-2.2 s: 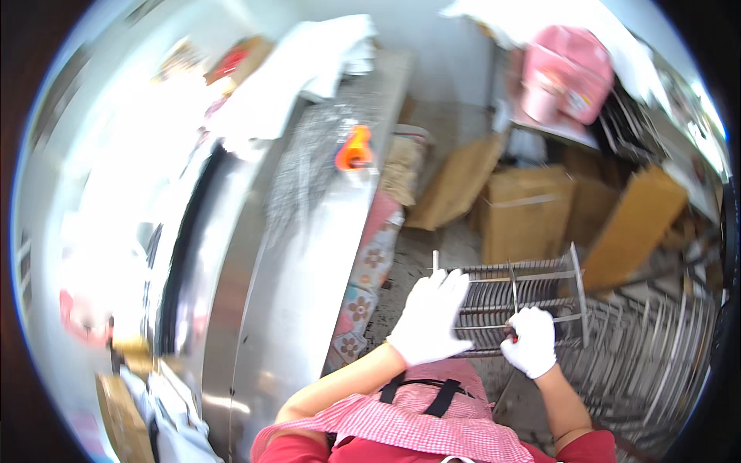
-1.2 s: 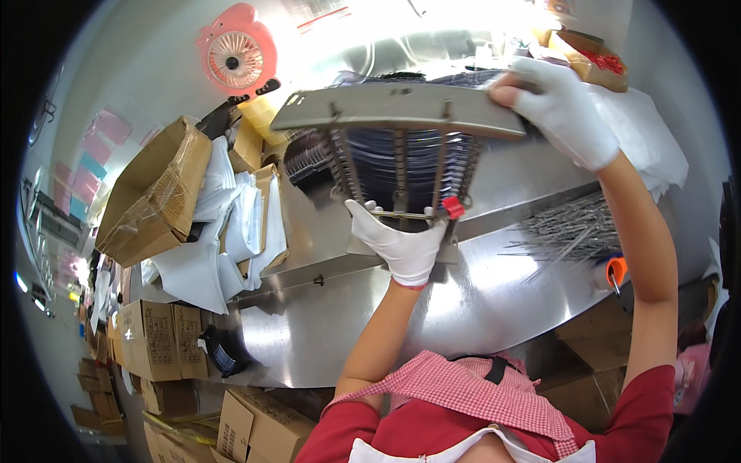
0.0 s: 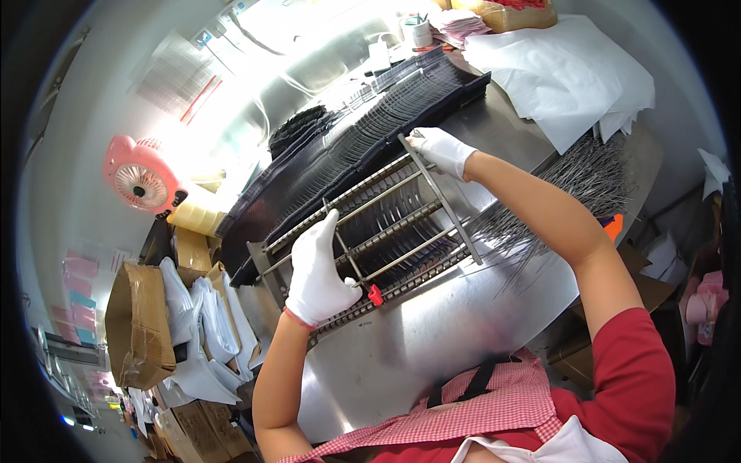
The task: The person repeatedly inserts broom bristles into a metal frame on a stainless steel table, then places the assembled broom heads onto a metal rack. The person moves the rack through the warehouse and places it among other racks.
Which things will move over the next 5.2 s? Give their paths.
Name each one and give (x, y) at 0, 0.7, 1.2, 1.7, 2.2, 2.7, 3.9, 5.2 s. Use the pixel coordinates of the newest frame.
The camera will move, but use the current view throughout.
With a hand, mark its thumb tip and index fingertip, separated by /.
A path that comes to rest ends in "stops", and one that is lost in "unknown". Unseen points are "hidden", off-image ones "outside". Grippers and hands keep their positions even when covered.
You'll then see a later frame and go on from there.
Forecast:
slotted metal frame with red clip: (365, 237) (360, 229) (364, 239) (353, 235) (346, 209) (464, 191) hidden hidden
thin metal rod: hidden hidden hidden (448, 205) (497, 233) hidden hidden hidden
left hand: (344, 277)/(331, 213) (348, 255)/(327, 193) (349, 269)/(338, 204) (341, 258)/(328, 196) (310, 255)/(261, 182) (469, 245)/(357, 190) (210, 382)/(189, 363) (294, 362)/(279, 342)
right hand: (411, 137)/(413, 151) (548, 266)/(536, 257) (463, 186)/(458, 185) (456, 217)/(449, 216) (531, 188)/(529, 187) (500, 261)/(512, 242) unknown

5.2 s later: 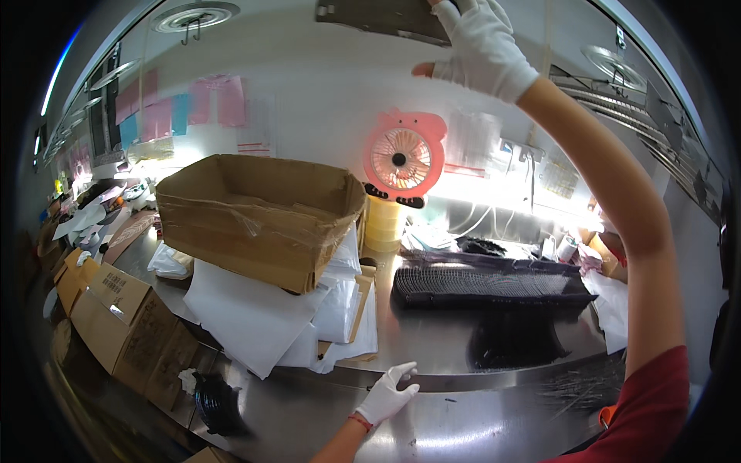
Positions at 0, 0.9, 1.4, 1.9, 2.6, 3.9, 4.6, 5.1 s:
bunch of curved black strips: (513, 340) (514, 340) (513, 334) (384, 311) (366, 278) hidden hidden hidden
left hand: (415, 386)/(412, 363) (521, 356)/(508, 324) (516, 348)/(497, 321) (415, 305)/(410, 305) (387, 265)/(366, 255) unknown
right hand: (428, 63)/outside (550, 362)/(532, 331) (540, 354)/(523, 346) (530, 357)/(525, 355) (522, 362)/(523, 358) unknown

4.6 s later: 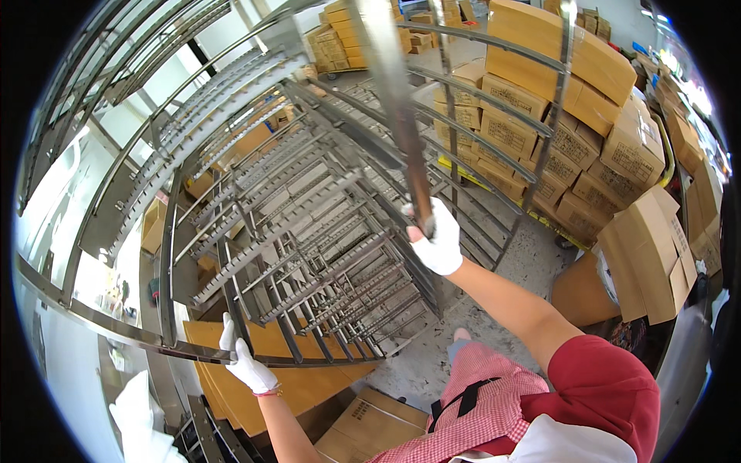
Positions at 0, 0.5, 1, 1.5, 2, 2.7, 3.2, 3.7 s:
tall wheeled steel rack: (295, 197) (286, 132) (286, 111) (288, 84) (295, 71) (281, 85) (291, 83) (298, 74)
left hand: (240, 343)/(230, 321) (213, 232)/(220, 229) (257, 169)/(256, 168) (305, 122)/(307, 111) (241, 120)/(243, 120) (248, 114)/(250, 110) stops
right hand: (406, 230)/(413, 206) (314, 153)/(321, 138) (328, 105)/(337, 97) (321, 93)/(324, 96) (356, 69)/(358, 75) (374, 71)/(376, 74) (364, 75)/(378, 70) (355, 73)/(375, 67)

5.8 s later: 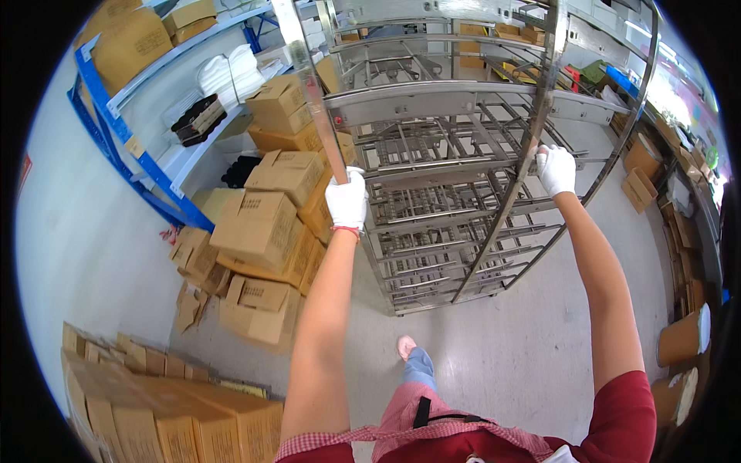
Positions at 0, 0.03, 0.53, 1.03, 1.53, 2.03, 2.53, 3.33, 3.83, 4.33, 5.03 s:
tall wheeled steel rack: (452, 168) (447, 160) (425, 102) (413, 61) (414, 41) (414, 31) (420, 24) (418, 22) (419, 18) (420, 15) (416, 12)
left hand: (355, 174)/(361, 176) (357, 168)/(362, 170) (359, 104)/(363, 105) (364, 71)/(366, 73) (378, 51)/(380, 53) (383, 39)/(385, 41) (396, 30)/(397, 31) (399, 24)/(400, 25) (403, 21)/(404, 22) (404, 19)/(405, 20) (403, 15)/(403, 16)
right hand: (540, 151)/(544, 158) (536, 147)/(541, 154) (493, 96)/(498, 101) (464, 64)/(469, 69) (453, 48)/(456, 52) (444, 37)/(447, 40) (445, 29)/(447, 32) (437, 23)/(439, 25) (436, 21)/(437, 22) (433, 18)/(435, 19) (427, 14)/(428, 15)

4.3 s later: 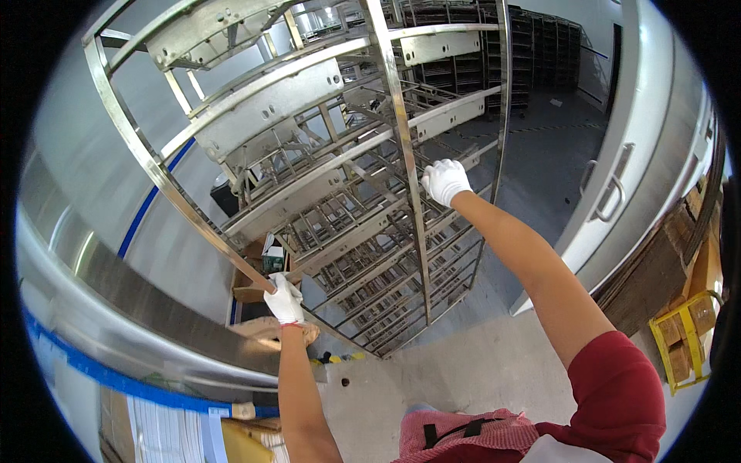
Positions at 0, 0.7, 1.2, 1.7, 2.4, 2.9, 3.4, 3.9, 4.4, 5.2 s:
tall wheeled steel rack: (347, 185) (292, 132) (273, 108) (269, 104) (265, 105) (256, 107) (251, 110) (251, 104) (226, 112) (209, 118)
left hand: (274, 271)/(283, 275) (234, 153)/(238, 154) (225, 123)/(228, 126) (223, 118)/(227, 121) (210, 125)/(213, 129) (208, 124)/(211, 130) (207, 131)/(209, 134) (206, 136)/(207, 139) (219, 118)/(211, 115) (253, 98)/(248, 104)
right hand: (424, 174)/(431, 176) (313, 107)/(319, 108) (290, 82)/(296, 85) (282, 78)/(286, 81) (262, 86)/(266, 86) (262, 86)/(265, 86) (259, 87)/(262, 89) (258, 88)/(262, 91) (259, 86)/(264, 89) (267, 86)/(272, 88)

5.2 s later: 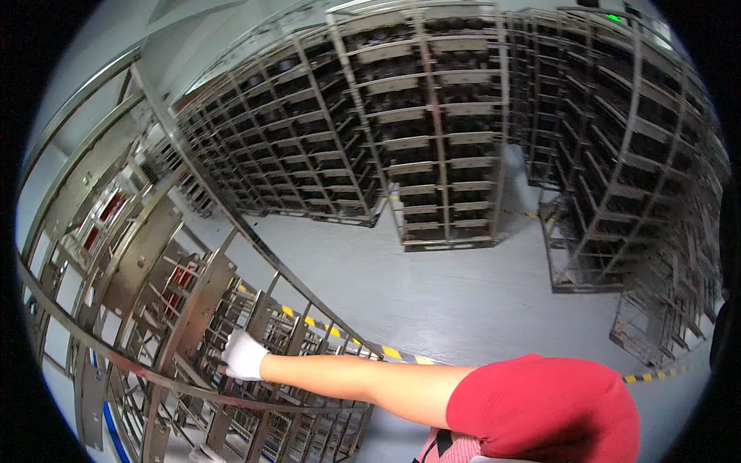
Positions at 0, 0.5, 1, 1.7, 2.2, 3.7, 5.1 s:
tall wheeled steel rack: (162, 324) (139, 352) (143, 328) (140, 344) (140, 344) hidden hidden
left hand: (203, 443)/(202, 451) (211, 433)/(218, 443) (188, 417)/(187, 421) (252, 349)/(258, 350) (250, 293)/(252, 294) (191, 221)/(192, 223) (185, 182)/(188, 182)
right hand: (223, 372)/(241, 362) (248, 360)/(240, 349) (233, 342)/(209, 330) (395, 253)/(398, 252) (291, 237)/(293, 240) (221, 221)/(225, 223) (195, 196)/(199, 197)

